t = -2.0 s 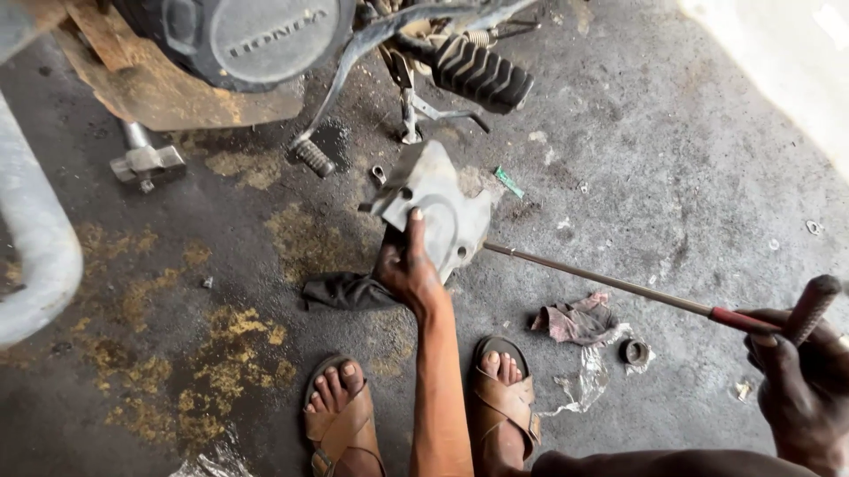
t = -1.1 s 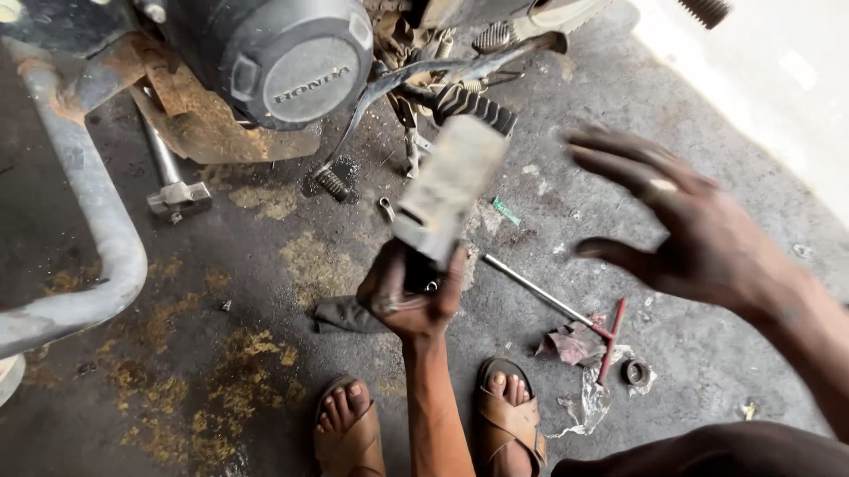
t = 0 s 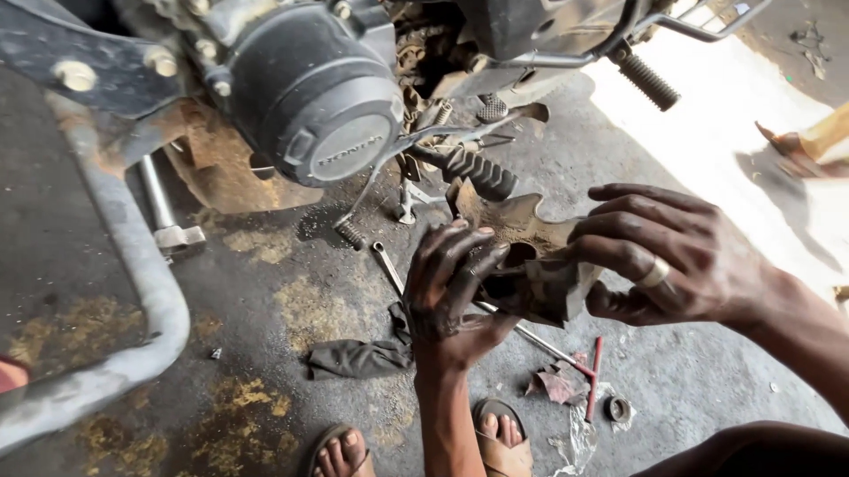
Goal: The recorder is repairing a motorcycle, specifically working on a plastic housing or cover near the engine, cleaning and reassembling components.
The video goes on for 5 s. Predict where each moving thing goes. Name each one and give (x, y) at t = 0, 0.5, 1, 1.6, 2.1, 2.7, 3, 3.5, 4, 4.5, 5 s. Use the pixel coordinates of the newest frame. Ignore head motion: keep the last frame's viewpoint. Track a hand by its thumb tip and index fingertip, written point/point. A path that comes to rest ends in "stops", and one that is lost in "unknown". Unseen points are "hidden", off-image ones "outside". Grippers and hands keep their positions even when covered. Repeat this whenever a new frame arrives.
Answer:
grey plastic sprocket cover: (528, 258) (555, 267) (558, 270) (561, 256) (562, 250) (550, 256) (546, 258) (553, 249) (562, 245) (556, 228) (528, 231)
left hand: (539, 294)/(500, 242) (430, 256)/(446, 232) (483, 273)/(478, 244) (497, 285)/(479, 237) (495, 274)/(472, 229) (484, 274)/(465, 236) (484, 275)/(459, 237) (448, 271)/(462, 266) (509, 277)/(497, 244) (500, 267)/(486, 243) (499, 250)/(419, 213)
right hand: (581, 291)/(577, 243) (624, 307)/(627, 281) (613, 311)/(618, 313) (624, 296)/(620, 315) (631, 290)/(622, 313) (624, 312)/(639, 297) (613, 314)/(624, 298) (622, 265)/(631, 201) (627, 247)/(618, 190) (611, 228)/(607, 171) (595, 231)/(598, 160)

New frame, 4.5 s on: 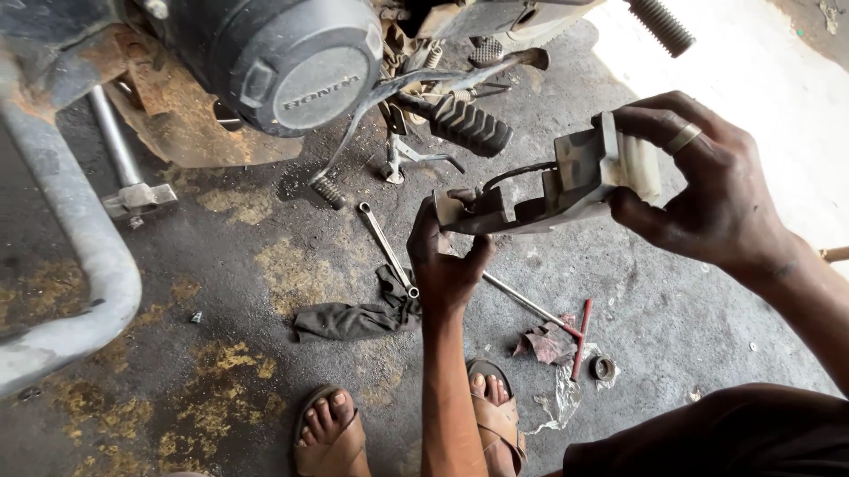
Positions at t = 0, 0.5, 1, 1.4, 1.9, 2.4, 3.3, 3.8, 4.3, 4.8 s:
grey plastic sprocket cover: (550, 186) (519, 188) (485, 87) (466, 70) (447, 37) outside outside (466, 0) (458, 4) (452, 5)
left hand: (489, 228)/(474, 202) (488, 210)/(400, 169) (460, 146)/(424, 116) (449, 130)/(415, 105) (479, 94)/(397, 40) (456, 67)/outside (435, 56)/outside (424, 52)/outside (428, 51)/(388, 7) (424, 56)/outside
right hand: (609, 186)/(610, 121) (593, 188)/(602, 104) (541, 106)/(531, 34) (519, 71)/outside (483, 63)/outside (469, 48)/outside (473, 49)/(478, 21) (470, 52)/(471, 41) (469, 54)/(464, 56) (466, 55)/(456, 59)

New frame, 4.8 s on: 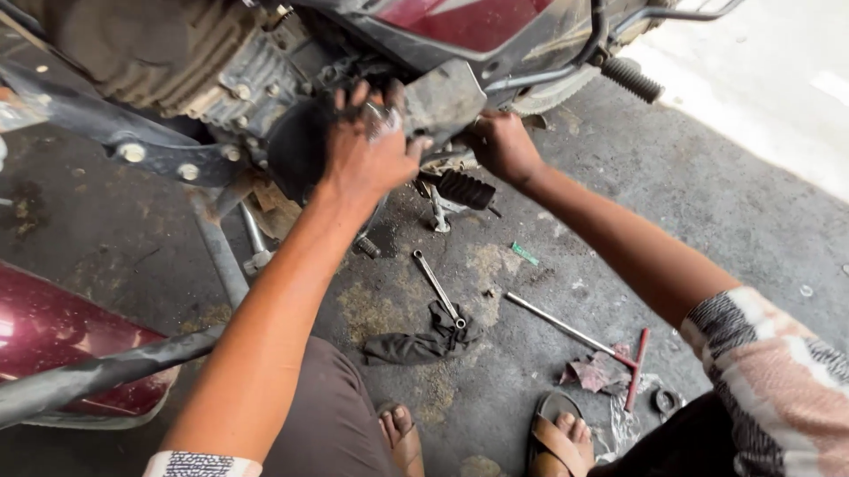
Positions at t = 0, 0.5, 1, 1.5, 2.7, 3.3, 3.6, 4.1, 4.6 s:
grey plastic sprocket cover: (440, 106) (428, 112) (443, 109) (433, 111) (420, 122) (419, 123) (417, 125) (409, 137) (409, 135)
left hand: (420, 146)/(394, 89) (416, 156)/(381, 92) (436, 150)/(400, 79) (427, 152)/(393, 83) (436, 143)/(360, 111) (434, 139)/(368, 113) (434, 139)/(370, 119) (423, 119)/(363, 129) (439, 149)/(374, 127)
right hand: (463, 133)/(456, 137) (478, 129)/(460, 135) (481, 126)/(467, 131) (474, 127)/(476, 130) (462, 126)/(485, 92) (463, 128)/(467, 118) (459, 127)/(464, 120) (444, 129)/(454, 137) (448, 144)/(448, 131)

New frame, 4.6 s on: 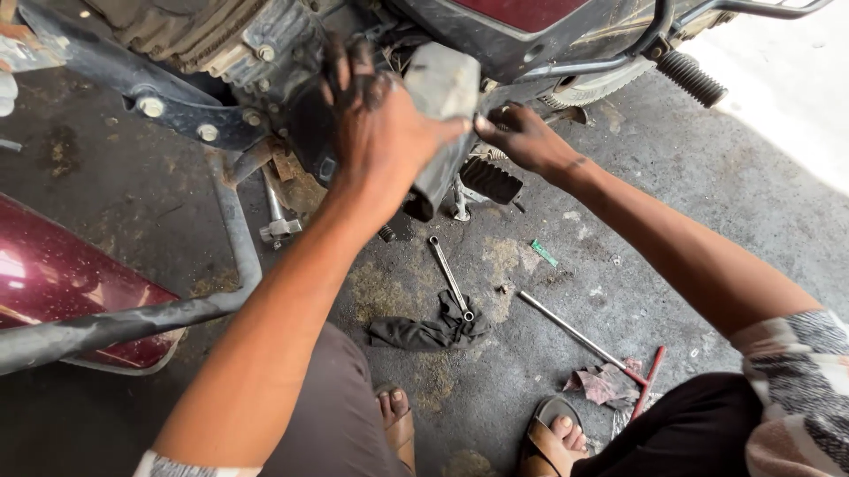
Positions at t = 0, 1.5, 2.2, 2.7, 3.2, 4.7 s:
grey plastic sprocket cover: (438, 117) (510, 170) (510, 197) (508, 188) stops
left hand: (468, 134)/(402, 104) (514, 141)/(493, 106) (487, 139)/(465, 118) (495, 148)/(472, 130) (495, 152)/(472, 128) (492, 158)/(484, 129)
right hand: (478, 130)/(481, 116) (582, 115)/(516, 118) (570, 113)/(530, 130) (530, 150)/(520, 119) (523, 154)/(519, 119) (514, 149)/(526, 102)

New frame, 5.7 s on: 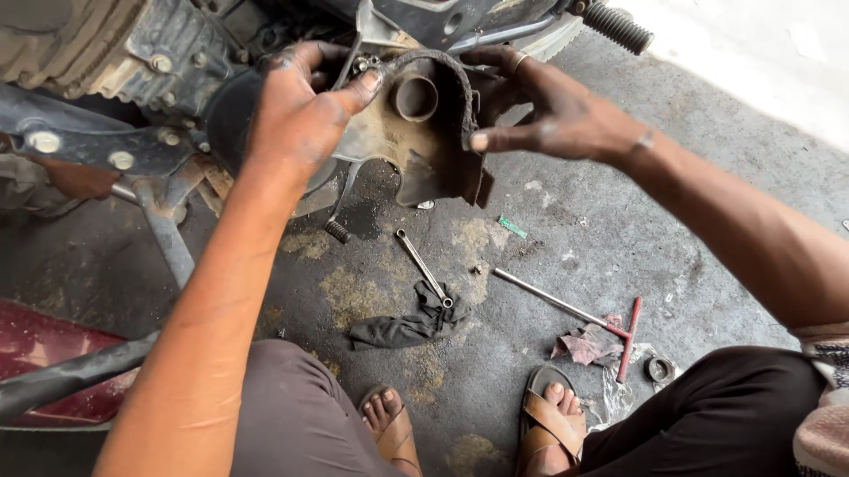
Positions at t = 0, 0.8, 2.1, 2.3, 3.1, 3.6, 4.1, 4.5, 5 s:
grey plastic sprocket cover: (418, 117) (425, 58) (443, 29) (445, 34) (438, 66) (440, 69) (447, 73) (443, 74) (437, 69)
left hand: (374, 82)/(364, 62) (368, 68)/(342, 15) (372, 75)/(331, 11) (370, 82)/outside (371, 69)/(361, 27) (378, 74)/(364, 30) (387, 77)/(373, 37) (384, 81)/(368, 39) (376, 77)/(362, 33)
right hand: (479, 156)/(473, 57) (487, 112)/outside (515, 105)/outside (515, 111)/outside (523, 109)/(505, 20) (522, 101)/(512, 26) (494, 126)/(500, 33) (493, 117)/(499, 30) (503, 121)/(498, 46)

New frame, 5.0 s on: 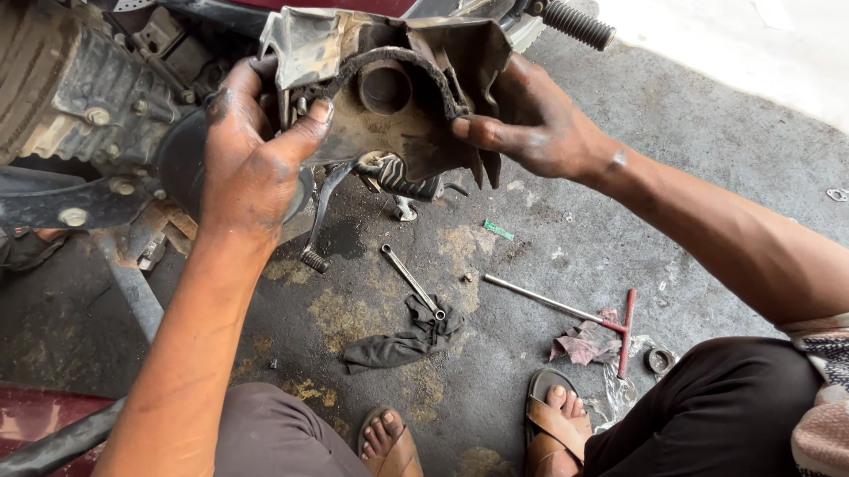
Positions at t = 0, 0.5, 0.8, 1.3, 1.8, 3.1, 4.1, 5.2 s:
grey plastic sprocket cover: (389, 93) (387, 89) (387, 79) (368, 88) (411, 178) (443, 212) (431, 205) (440, 220)
left hand: (323, 109)/(304, 65) (332, 105)/(305, 61) (328, 104)/(300, 52) (352, 117)/(283, 20) (433, 217)/(393, 113) (451, 186)/(426, 142) (452, 204)/(421, 162) (447, 204)/(427, 153)
right hand: (463, 139)/(452, 60) (476, 142)/(455, 80) (476, 143)/(458, 84) (465, 159)/(453, 106) (488, 183)/(446, 122) (478, 177)/(453, 115) (481, 198)/(454, 128) (477, 179)/(454, 120)

